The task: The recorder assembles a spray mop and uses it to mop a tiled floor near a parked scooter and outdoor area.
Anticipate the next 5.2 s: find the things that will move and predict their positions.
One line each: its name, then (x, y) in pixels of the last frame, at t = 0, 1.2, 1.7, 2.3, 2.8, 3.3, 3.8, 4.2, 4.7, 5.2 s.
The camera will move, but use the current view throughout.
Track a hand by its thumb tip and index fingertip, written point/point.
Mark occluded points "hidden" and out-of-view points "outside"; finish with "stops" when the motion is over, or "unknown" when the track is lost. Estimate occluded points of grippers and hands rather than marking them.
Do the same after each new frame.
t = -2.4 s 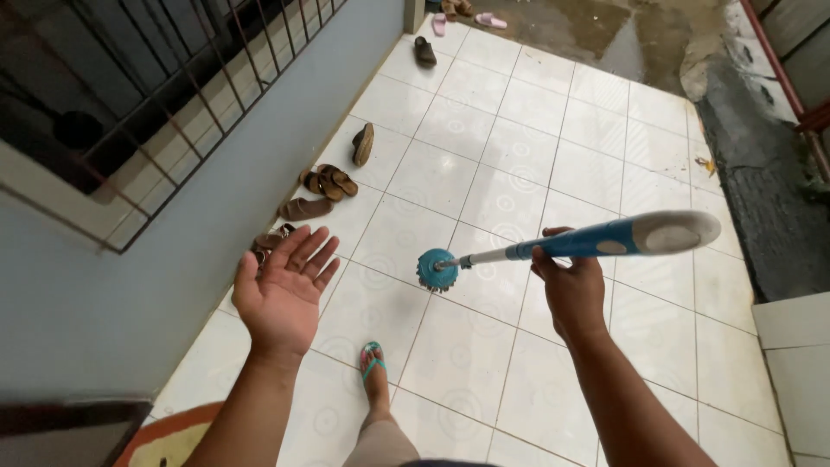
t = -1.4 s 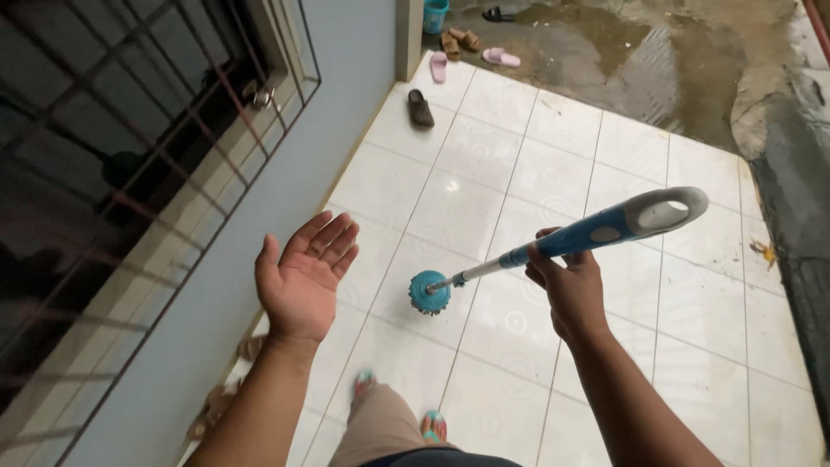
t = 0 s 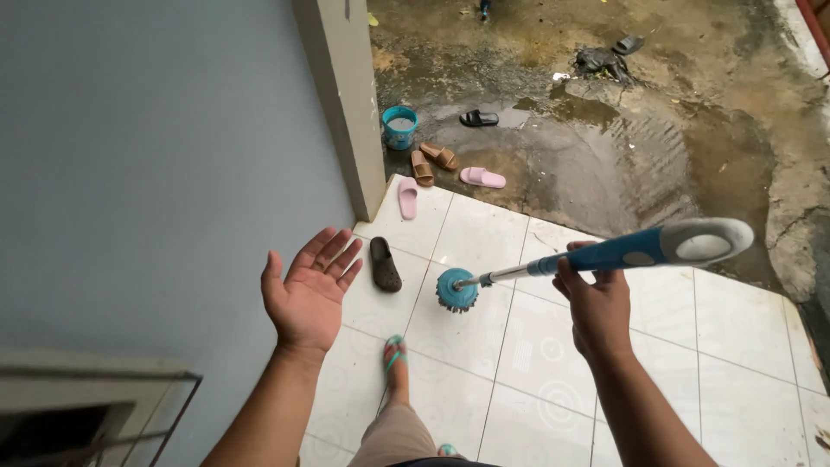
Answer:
blue and grey spin mop: (545, 266) (502, 56) (446, 53) (421, 99) (435, 56) (433, 17) (428, 11) (424, 35) (426, 35) outside
left hand: (272, 252)/(332, 231) (373, 63)/(403, 63) (358, 101)/(386, 97) (333, 100)/(365, 98) (427, 43)/(436, 47) (418, 20)/(424, 26) (416, 23)/(422, 31) (444, 21)/(430, 9) (457, 23)/(448, 17) outside
right hand: (562, 263)/(573, 249) (513, 57)/(520, 44) (451, 56)/(452, 43) (428, 105)/(433, 94) (436, 62)/(440, 53) (436, 19)/(439, 16) (431, 12)/(434, 10) (429, 47)/(428, 38) (435, 75)/(434, 70) (450, 27)/(451, 26)

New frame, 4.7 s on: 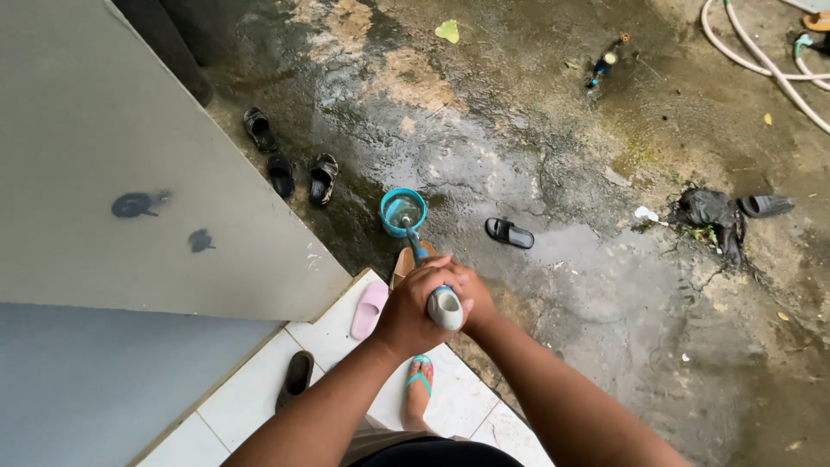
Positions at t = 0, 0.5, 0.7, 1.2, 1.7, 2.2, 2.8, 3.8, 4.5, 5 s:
blue and grey spin mop: (423, 257) (474, 167) (476, 155) (474, 147) (475, 154) (444, 126) (429, 175) (417, 145) (402, 145) (400, 214)
left hand: (469, 306)/(455, 290) (531, 192)/(519, 178) (526, 176)/(516, 164) (518, 164)/(511, 151) (516, 178)/(513, 160) (460, 141)/(463, 117) (380, 171)/(377, 144) (382, 134)/(391, 115) (352, 132)/(373, 119) (315, 208)/(341, 189)
right hand: (430, 297)/(434, 280) (481, 213)/(485, 206) (481, 198)/(483, 193) (476, 189)/(478, 184) (481, 205)/(489, 160) (412, 113)/(417, 108) (431, 138)/(442, 152) (418, 99)/(424, 121) (401, 104)/(409, 120) (407, 180)/(408, 190)

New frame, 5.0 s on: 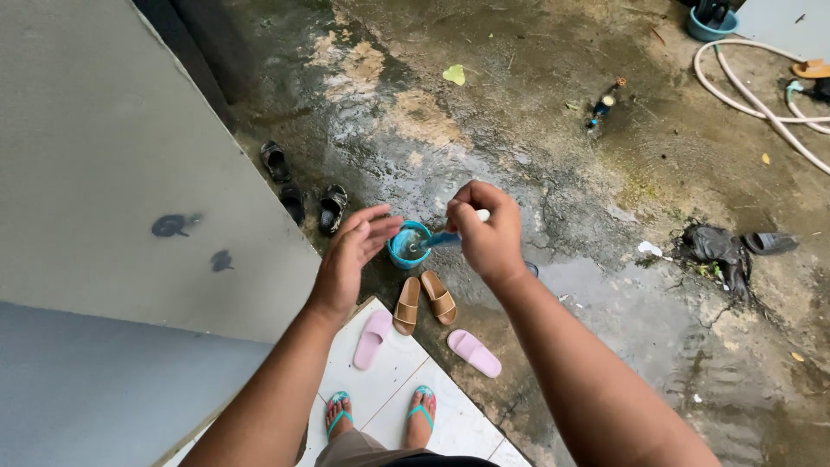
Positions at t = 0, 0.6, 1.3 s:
blue and grey spin mop: (444, 239) (418, 306) (418, 301)
left hand: (361, 224)/(387, 206) (303, 282)/(339, 257) (303, 284)/(341, 259)
right hand: (455, 206)/(454, 216) (431, 271)/(431, 281) (432, 265)/(432, 276)

